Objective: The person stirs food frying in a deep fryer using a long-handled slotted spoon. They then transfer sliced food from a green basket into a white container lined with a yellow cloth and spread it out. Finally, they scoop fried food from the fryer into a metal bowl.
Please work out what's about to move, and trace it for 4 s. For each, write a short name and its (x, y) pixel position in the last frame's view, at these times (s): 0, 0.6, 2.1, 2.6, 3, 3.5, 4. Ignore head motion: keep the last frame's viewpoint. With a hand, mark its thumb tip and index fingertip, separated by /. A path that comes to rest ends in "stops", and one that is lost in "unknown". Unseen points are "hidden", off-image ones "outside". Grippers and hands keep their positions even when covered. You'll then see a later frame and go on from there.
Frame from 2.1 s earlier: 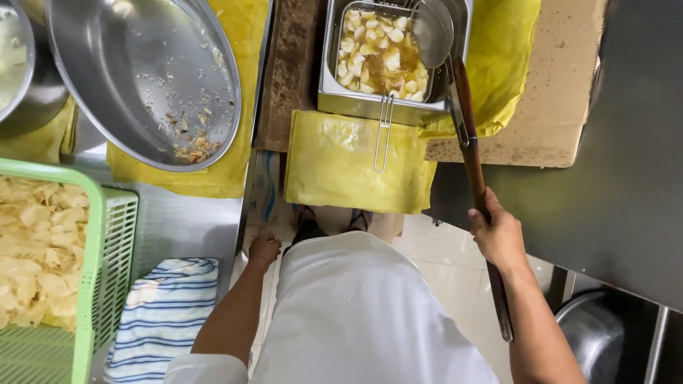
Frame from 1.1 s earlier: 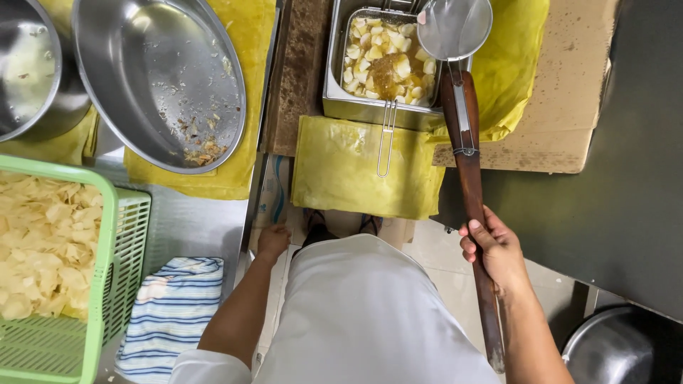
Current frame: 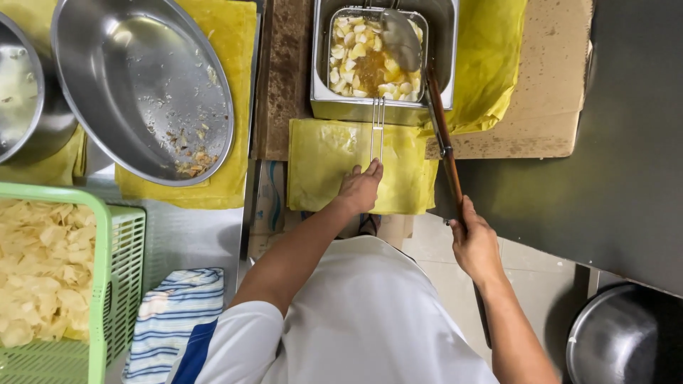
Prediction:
long wooden-handled mesh skimmer: (446, 153) (438, 151) (441, 143) (448, 154) (456, 170) (454, 169) (432, 195)
left hand: (374, 196)/(380, 167) (371, 206)/(379, 169) (369, 207)/(381, 173) (381, 209)/(382, 173) (383, 209)/(380, 174) (375, 222)/(376, 188) (318, 257)/(312, 237)
right hand: (453, 221)/(462, 197) (449, 226)/(457, 201) (458, 214)/(458, 188) (485, 228)/(474, 201) (483, 240)/(484, 212) (476, 242)/(480, 215) (427, 265)/(440, 241)

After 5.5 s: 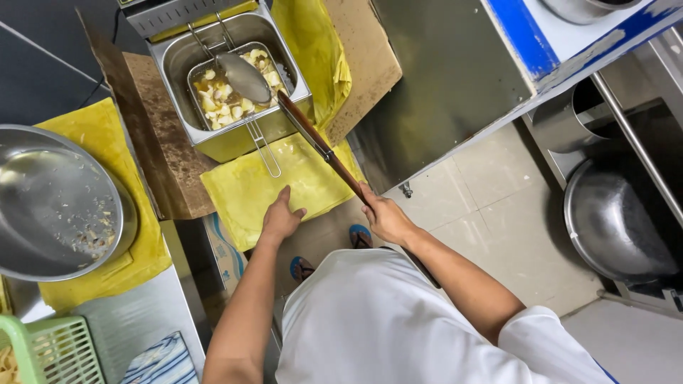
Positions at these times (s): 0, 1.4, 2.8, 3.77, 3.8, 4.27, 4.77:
long wooden-handled mesh skimmer: (330, 157) (296, 143) (52, 236) (28, 258) stops
green plastic basket: (37, 354) (37, 354) outside outside outside outside outside
pile of pale yellow sliced chips: (7, 366) (7, 366) outside outside outside outside outside
left hand: (303, 211)/(287, 188) (317, 216)/(310, 218) outside outside outside outside outside
right hand: (363, 206)/(359, 182) (342, 194)/(338, 166) (129, 233)/(104, 224) outside outside outside outside

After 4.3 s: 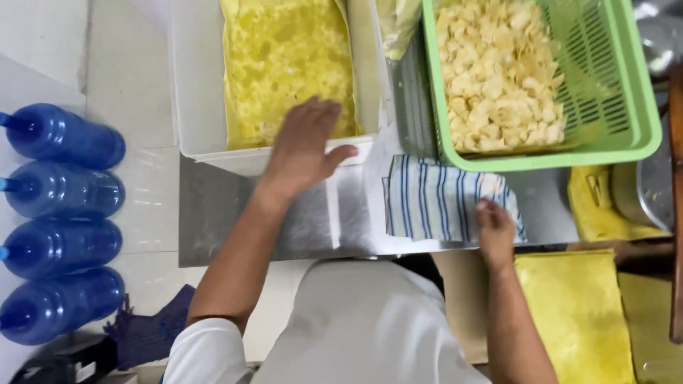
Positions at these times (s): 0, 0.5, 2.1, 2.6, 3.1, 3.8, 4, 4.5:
green plastic basket: (534, 66) (530, 61) hidden hidden (383, 25) (324, 8) (330, 1) (351, 2)
white plastic container with yellow lining: (280, 73) (298, 95) (278, 106) (205, 144) stops
pile of pale yellow sliced chips: (498, 77) (494, 68) hidden hidden (342, 13) (279, 87) (285, 109) (285, 109)
left hand: (357, 157)/(343, 115) (355, 204)/(343, 182) (353, 210)/(357, 180) (383, 171)/(393, 99) outside outside outside outside
right hand: (482, 206)/(483, 201) (542, 151)/(544, 157) unknown

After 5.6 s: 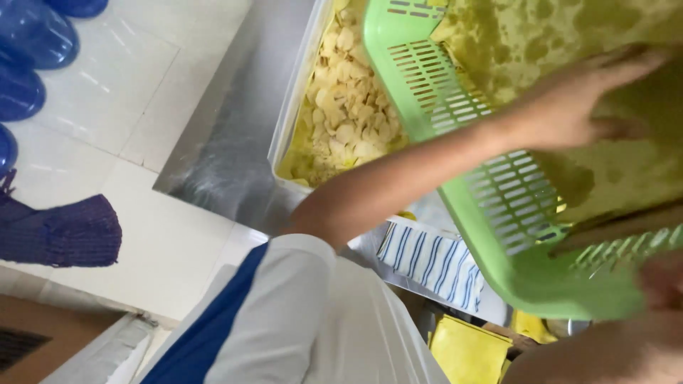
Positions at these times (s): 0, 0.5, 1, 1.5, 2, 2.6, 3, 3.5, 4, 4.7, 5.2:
green plastic basket: (555, 123) (557, 153) (559, 174) (560, 189) (539, 180) stops
white plastic container with yellow lining: (352, 112) (352, 112) (404, 106) (410, 102) (411, 110) (424, 104) (399, 78) (391, 71) (394, 72) (396, 59) (396, 56)
pile of pale yellow sliced chips: (350, 101) (350, 101) (375, 88) (372, 88) (375, 96) (380, 99) (358, 106) (367, 106) (369, 113) (365, 117) (362, 119)
left hand: (652, 130)/outside (374, 99)/(386, 70) (378, 177)/(380, 153) (374, 167)/(373, 150) (375, 148)/(371, 140) (370, 145)/(367, 132) (347, 142)/(347, 125) (344, 145)/(346, 131) (342, 142)/(343, 131) (343, 127)/(341, 118) (343, 130)/(341, 116)

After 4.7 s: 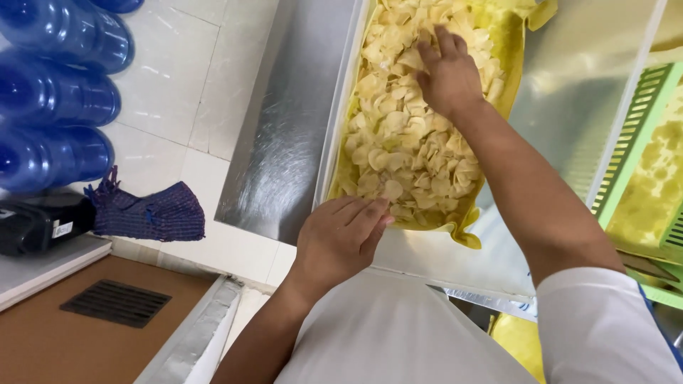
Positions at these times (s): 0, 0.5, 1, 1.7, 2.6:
white plastic container with yellow lining: (454, 123) (455, 110) (450, 110) (454, 131) (451, 170)
pile of pale yellow sliced chips: (418, 112) (418, 104) (418, 104) (422, 116) (424, 131)
right hand: (413, 78)/(413, 49) (452, 57)/(456, 45) (437, 60)/(441, 20) (448, 82)/(469, 57) (430, 167)/(425, 136)

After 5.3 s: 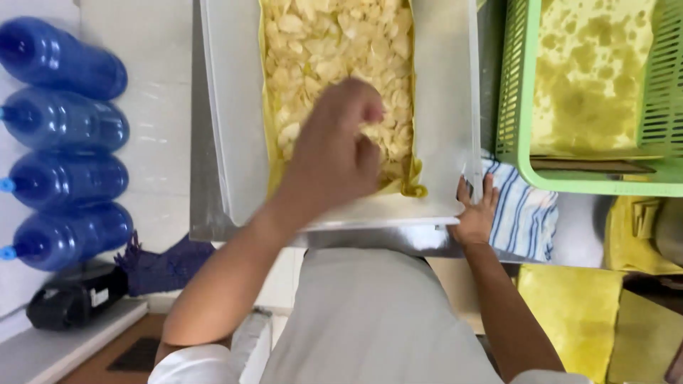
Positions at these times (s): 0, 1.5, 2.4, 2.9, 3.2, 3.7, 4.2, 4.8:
white plastic container with yellow lining: (339, 96) (339, 96) (309, 57) (308, 34) (305, 29) stops
pile of pale yellow sliced chips: (337, 69) (337, 69) (330, 62) (403, 97) (441, 96) (441, 96) hidden hidden
left hand: (354, 152)/(375, 135) (381, 137)/(385, 120) (336, 205)/(352, 170) (409, 259)/(418, 227) (536, 285)/(561, 272) (507, 229)/(514, 202) (512, 228)/(520, 202) (514, 233)/(514, 207)
right hand: (443, 207)/(460, 175) (457, 205)/(487, 193) (453, 212)/(478, 203) (498, 200)/(527, 188) (487, 213)/(506, 194) (544, 315)/(543, 308) (491, 359)/(483, 356) outside

